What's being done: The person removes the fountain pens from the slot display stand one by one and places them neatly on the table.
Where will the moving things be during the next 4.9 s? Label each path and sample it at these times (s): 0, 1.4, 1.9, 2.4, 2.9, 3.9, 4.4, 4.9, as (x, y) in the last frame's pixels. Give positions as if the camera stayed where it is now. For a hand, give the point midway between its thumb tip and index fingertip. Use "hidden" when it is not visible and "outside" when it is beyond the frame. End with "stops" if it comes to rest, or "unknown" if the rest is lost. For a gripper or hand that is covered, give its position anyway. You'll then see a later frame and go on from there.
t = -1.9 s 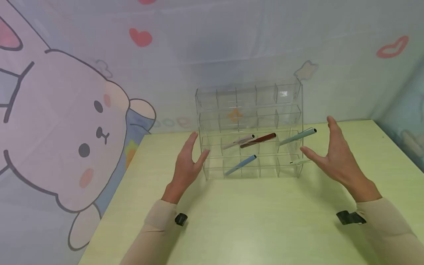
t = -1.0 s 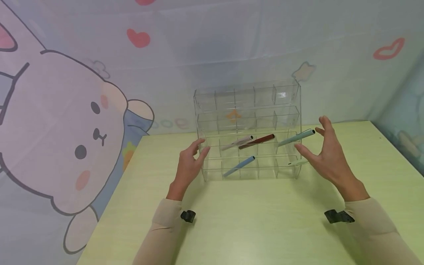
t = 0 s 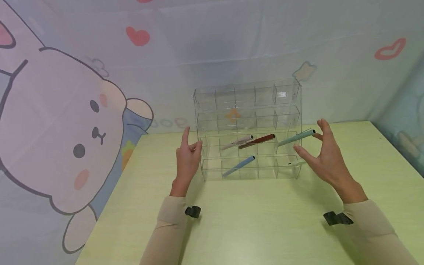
teal green fountain pen: (297, 138) (297, 137) (299, 135) (302, 133) (307, 132) (308, 133) (301, 138) (289, 148)
right hand: (301, 132) (300, 131) (303, 129) (306, 131) (311, 127) (312, 126) (304, 127) (290, 132)

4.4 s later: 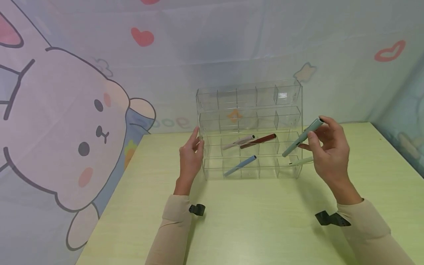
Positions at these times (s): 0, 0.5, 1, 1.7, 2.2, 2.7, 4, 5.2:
teal green fountain pen: (302, 138) (290, 147) (275, 159) (262, 175) (251, 192) (249, 199) (244, 220) (248, 227)
right hand: (305, 127) (291, 132) (275, 144) (260, 155) (246, 169) (242, 175) (237, 192) (240, 203)

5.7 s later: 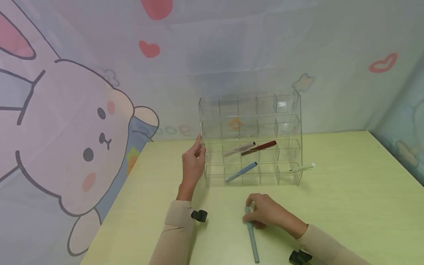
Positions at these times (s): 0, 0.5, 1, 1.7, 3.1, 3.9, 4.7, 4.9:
left hand: (203, 140) (202, 140) (203, 140) (202, 140) (207, 151) (211, 152) stops
right hand: (240, 209) (241, 208) (243, 205) (253, 184) (270, 159) (269, 143) (263, 142) (263, 142)

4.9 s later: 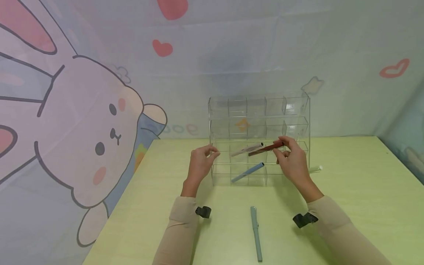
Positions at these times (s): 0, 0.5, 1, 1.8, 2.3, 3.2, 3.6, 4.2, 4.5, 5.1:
dark red fountain pen: (267, 148) (267, 146) (275, 142) (288, 142) (295, 143) (297, 155) (293, 168) (288, 182) (283, 191) (279, 200)
right hand: (271, 143) (270, 139) (279, 136) (292, 134) (297, 133) (298, 135) (290, 146) (280, 160) (273, 168) (268, 178)

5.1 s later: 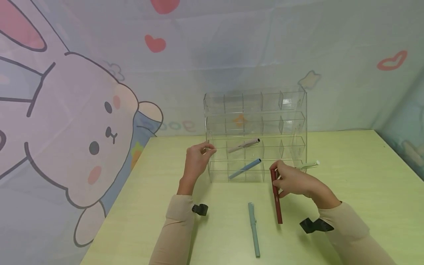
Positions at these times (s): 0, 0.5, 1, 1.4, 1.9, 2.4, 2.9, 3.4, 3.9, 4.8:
dark red fountain pen: (276, 196) (273, 202) (269, 209) (267, 213) (265, 223) (263, 232) stops
right hand: (266, 174) (263, 180) (259, 186) (256, 191) (255, 200) (253, 206) (253, 206) (253, 206) (254, 205) (259, 180)

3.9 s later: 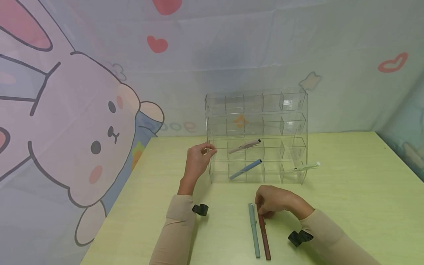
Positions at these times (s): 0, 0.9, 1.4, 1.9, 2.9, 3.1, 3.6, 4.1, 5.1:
pale pink fountain pen: (244, 146) (244, 146) (244, 146) (244, 146) (245, 147) (245, 147) (248, 144) (258, 138) (274, 137)
right hand: (254, 205) (260, 181) (259, 160) (261, 146) (248, 141) (249, 139) (253, 137) (265, 130) (280, 130)

